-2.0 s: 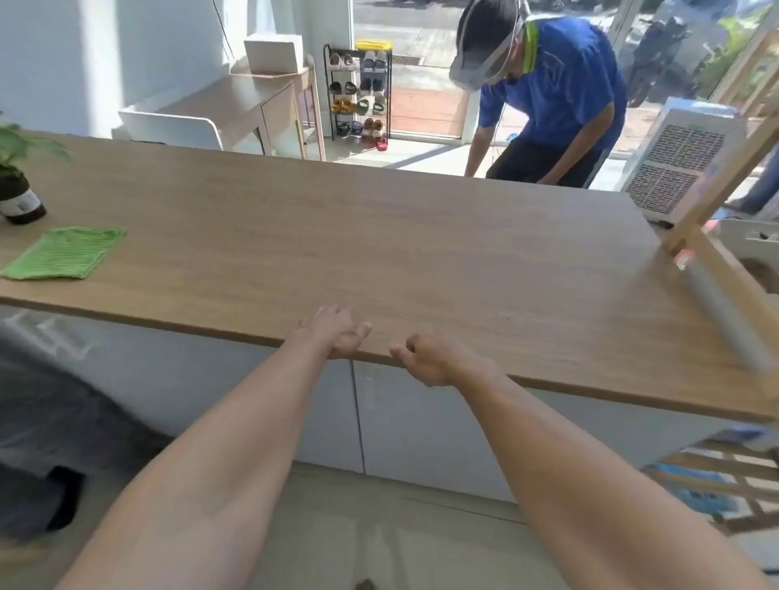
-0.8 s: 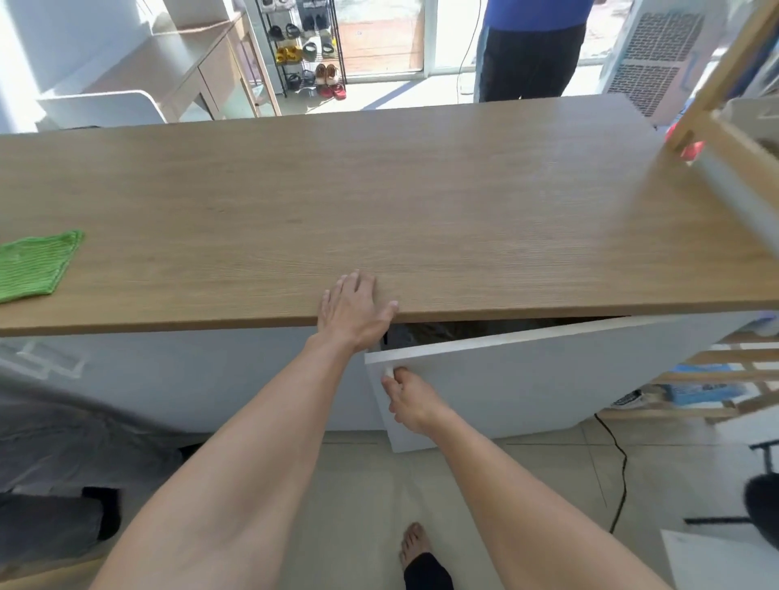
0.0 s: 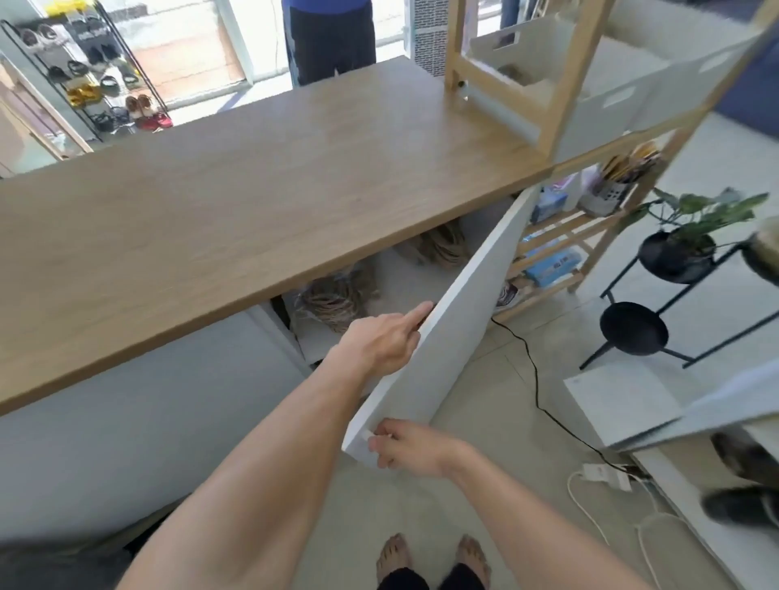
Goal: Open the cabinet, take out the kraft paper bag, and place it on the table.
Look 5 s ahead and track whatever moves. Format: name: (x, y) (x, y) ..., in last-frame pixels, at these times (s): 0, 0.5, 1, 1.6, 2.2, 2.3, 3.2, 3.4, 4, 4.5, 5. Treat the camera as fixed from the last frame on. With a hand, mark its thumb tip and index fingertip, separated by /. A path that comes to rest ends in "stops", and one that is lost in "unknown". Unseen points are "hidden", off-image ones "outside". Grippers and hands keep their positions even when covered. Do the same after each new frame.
white cabinet door: (447, 335) (501, 361) (594, 377) (657, 350) (660, 349) (662, 351) (627, 301) stops
left hand: (420, 328)/(433, 299) (514, 370)/(515, 335) (651, 396)/(627, 352) (724, 378)/(719, 320) (732, 365)/(730, 314) (729, 354)/(719, 307) (460, 264)/(441, 259) (445, 260)/(426, 259) (403, 240)/(393, 242) (397, 230)/(390, 241) (410, 228)/(419, 236)
right hand: (366, 440)/(373, 452) (490, 509)/(493, 509) (705, 483)/(677, 491) outside outside outside (536, 255)/(549, 243) (511, 241)/(521, 233) (472, 209)/(476, 209) (458, 201)/(456, 209) (453, 223)/(445, 230)

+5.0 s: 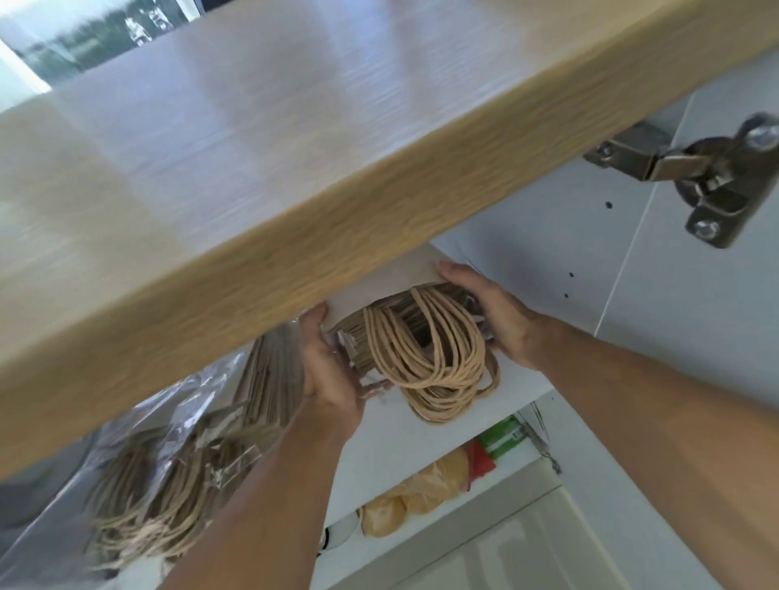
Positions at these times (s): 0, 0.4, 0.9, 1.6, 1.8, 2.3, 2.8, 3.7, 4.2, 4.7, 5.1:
stack of kraft paper bags: (408, 322) (423, 359) (454, 445) hidden hidden hidden outside (277, 41) stops
small clear plastic wrapper with kraft bags: (371, 359) (378, 392) (442, 342) (548, 476) (562, 441) outside (165, 11) (243, 63) stops
left hand: (325, 297)/(373, 304) (327, 328)/(381, 330) (332, 458)/(398, 447) unknown
right hand: (435, 271)/(425, 287) (449, 299)/(440, 319) (513, 464)/(480, 462) unknown

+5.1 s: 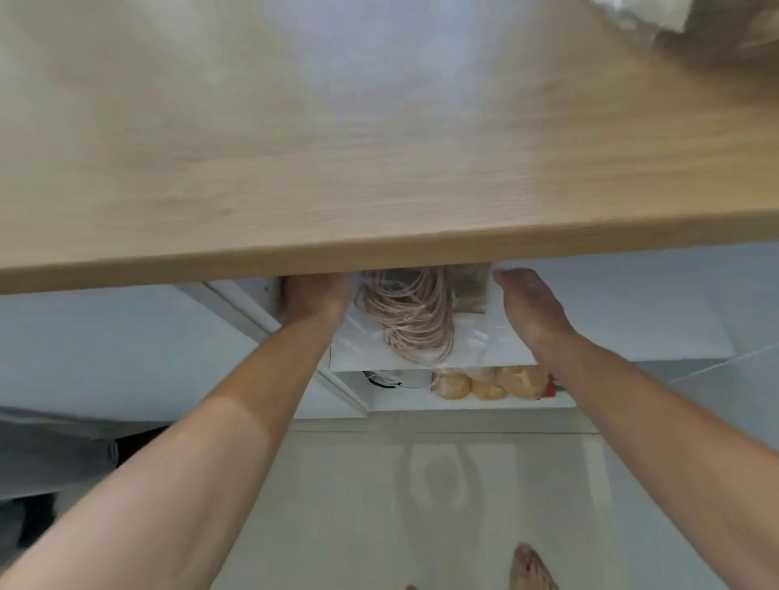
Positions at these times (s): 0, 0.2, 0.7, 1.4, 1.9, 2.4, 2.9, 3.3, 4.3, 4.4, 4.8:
large plastic-wrapped pack of kraft bags: (416, 304) (416, 304) (419, 296) (435, 332) (468, 433) hidden hidden hidden outside outside outside
left hand: (343, 248)/(340, 252) (365, 261)/(358, 281) (378, 246)/(369, 269) (395, 295)/(394, 298) (402, 383)/(398, 371) outside unknown
right hand: (501, 263)/(503, 268) (479, 251)/(485, 268) (458, 253)/(480, 276) (475, 294)/(500, 298) (524, 386)/(560, 343) outside/(711, 511) unknown

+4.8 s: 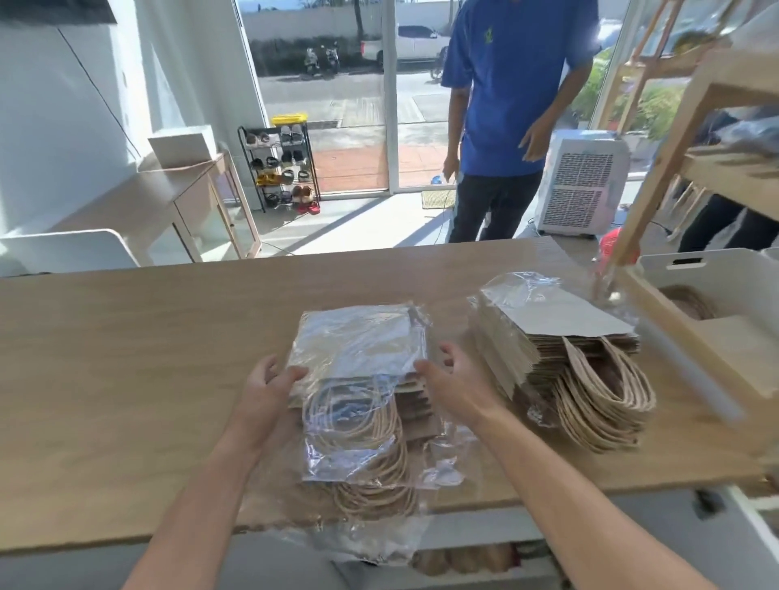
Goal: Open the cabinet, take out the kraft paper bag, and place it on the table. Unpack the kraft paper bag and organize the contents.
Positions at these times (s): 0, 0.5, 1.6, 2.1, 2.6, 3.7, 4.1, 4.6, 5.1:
stack of kraft paper bags: (562, 343) (562, 343) (551, 347) (543, 347) (538, 345) (590, 335) (592, 342) (429, 342) (389, 342)
large plastic-wrapped pack of kraft bags: (363, 392) (348, 400) stops
left hand: (306, 364)/(284, 350) (422, 312)/(431, 290) (537, 323)/(534, 342) (536, 326)/(525, 357) (537, 325)/(537, 355) (585, 311)/(588, 339) (567, 315)/(571, 341) (386, 332)/(393, 341) (349, 344)/(339, 300)
right hand: (410, 356)/(435, 339) (548, 307)/(528, 274) (601, 312)/(602, 350) (587, 326)/(604, 355) (591, 313)/(581, 342) (650, 306)/(636, 338) (656, 307)/(637, 329) (437, 312)/(452, 325) (366, 302)/(413, 288)

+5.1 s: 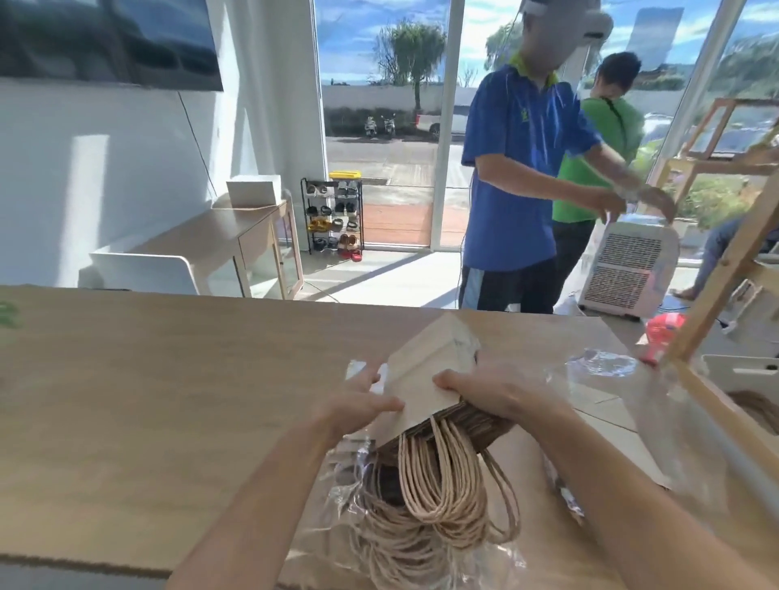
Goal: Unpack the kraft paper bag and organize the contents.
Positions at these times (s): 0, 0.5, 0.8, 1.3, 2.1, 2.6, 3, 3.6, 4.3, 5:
stack of kraft paper bags: (436, 408) (393, 387) (379, 383) (382, 384) stops
left hand: (401, 405)/(393, 359) (393, 331)/(376, 353) (407, 359)/(378, 307) (399, 359)/(393, 317) (396, 357)/(394, 319) (390, 356)/(391, 320) (391, 355)/(393, 323) (383, 354)/(389, 324) (380, 353)/(389, 324) (375, 352)/(387, 324)
right hand: (426, 367)/(467, 357) (421, 348)/(411, 347) (417, 356)/(404, 345) (445, 365)/(420, 349) (431, 351)/(414, 350) (425, 350)/(421, 335) (401, 343)/(414, 363) (405, 342)/(400, 354) (391, 348)/(405, 361) (406, 352)/(404, 347)

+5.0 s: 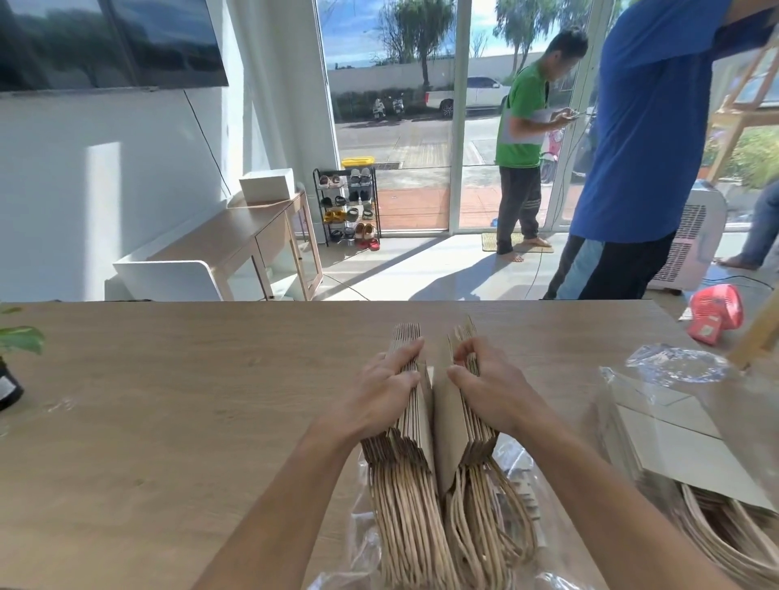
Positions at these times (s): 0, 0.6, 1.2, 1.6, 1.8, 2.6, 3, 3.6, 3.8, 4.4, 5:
left hand: (414, 367)/(425, 332) (411, 368)/(419, 333) (409, 369)/(421, 334) (409, 369)/(420, 333) (409, 367)/(420, 334) (405, 374)/(417, 335) (404, 374)/(416, 335) (400, 375)/(415, 337) (401, 374)/(412, 337) stops
right hand: (449, 365)/(446, 359) (424, 365)/(440, 378) (433, 363)/(436, 376) (442, 362)/(422, 348) (433, 357)/(429, 373) (418, 363)/(429, 374) (438, 365)/(425, 344) (424, 366)/(425, 353) (438, 365)/(420, 363) (424, 367)/(423, 359) (422, 366)/(421, 361)

